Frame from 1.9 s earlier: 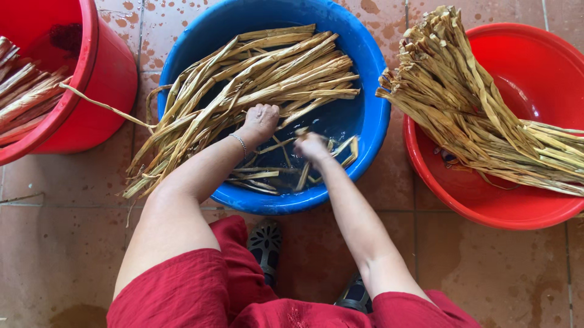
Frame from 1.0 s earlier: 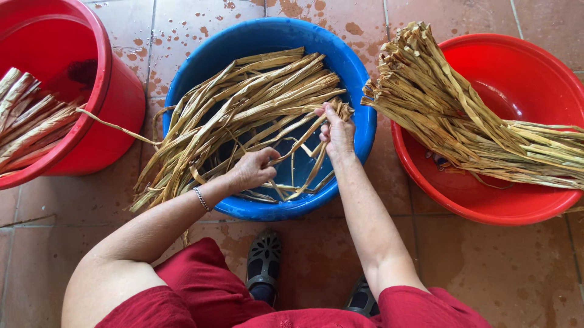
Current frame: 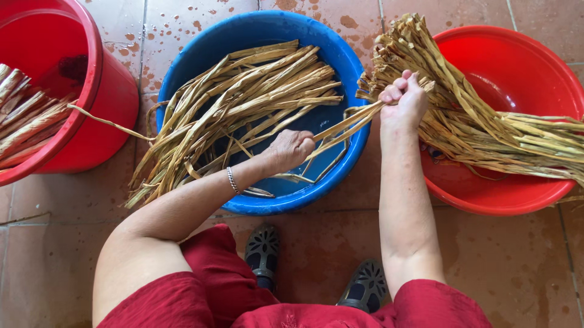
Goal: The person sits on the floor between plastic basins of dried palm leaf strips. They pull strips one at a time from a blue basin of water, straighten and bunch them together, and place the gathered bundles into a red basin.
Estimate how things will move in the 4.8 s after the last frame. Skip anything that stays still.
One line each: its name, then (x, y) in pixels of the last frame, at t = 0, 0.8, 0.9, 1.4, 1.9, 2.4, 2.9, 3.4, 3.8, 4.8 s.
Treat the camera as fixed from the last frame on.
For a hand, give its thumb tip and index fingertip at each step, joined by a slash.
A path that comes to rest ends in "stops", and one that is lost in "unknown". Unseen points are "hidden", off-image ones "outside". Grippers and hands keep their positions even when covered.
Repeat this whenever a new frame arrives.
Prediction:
small bunch of dried palm strips: (333, 135) (316, 154) (310, 156) (316, 160) (317, 148) (313, 146) (334, 130) (369, 134) (389, 133) (409, 87)
left hand: (309, 143)/(306, 149) (283, 132)/(288, 128) (290, 136)/(299, 124) (289, 118)/(286, 115) (310, 119)/(312, 122) (329, 108)/(326, 125) (336, 118)/(338, 133) (319, 158)/(319, 165) (259, 172)/(259, 169) (298, 164)/(300, 121)
right hand: (417, 67)/(406, 69) (341, 94)/(331, 95) (331, 108)/(323, 108) (318, 111)/(315, 115) (320, 103)/(324, 103) (341, 90)/(327, 94) (382, 65)/(373, 68) (490, 67)/(481, 66) (583, 84)/(563, 76) outside/(543, 10)

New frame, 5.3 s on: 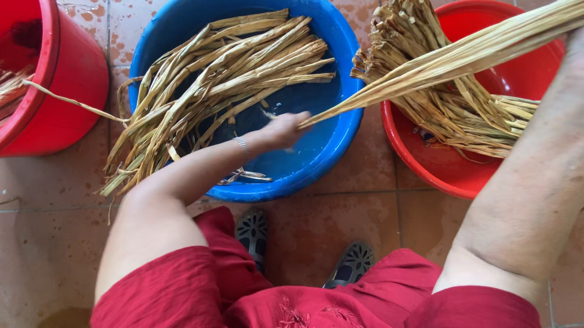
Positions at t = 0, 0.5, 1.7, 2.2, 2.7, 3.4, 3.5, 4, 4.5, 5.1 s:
small bunch of dried palm strips: (438, 68) (339, 86) (287, 97) (268, 90) (259, 47) (500, 99) (500, 101) (476, 110) hidden hidden
left hand: (314, 127)/(308, 125) (224, 160)/(211, 143) (317, 62)/(319, 60) unknown

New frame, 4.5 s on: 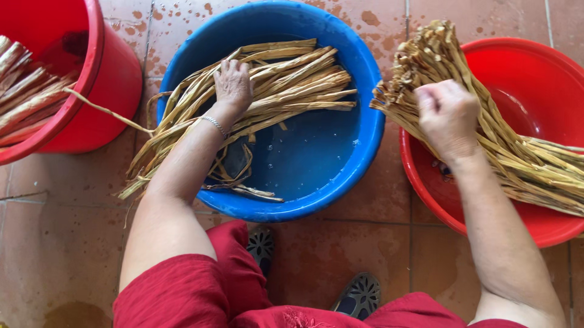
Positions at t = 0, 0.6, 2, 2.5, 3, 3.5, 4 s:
single pale palm strip: hidden (258, 148) (256, 134) (255, 133) (253, 172) (248, 152) (256, 175)
left hand: (256, 78)/(249, 64) (256, 153)/(255, 149) (266, 137)/(265, 132) (268, 139)/(268, 127) (283, 150)/(282, 156) (277, 151)/(272, 146) (285, 159)/(296, 149)
right hand: (421, 92)/(421, 97) (320, 126)/(314, 99) (307, 156)/(306, 157) (294, 163)/(294, 157) (305, 153)/(303, 149) (296, 159)/(298, 162) (296, 159)/(296, 161)

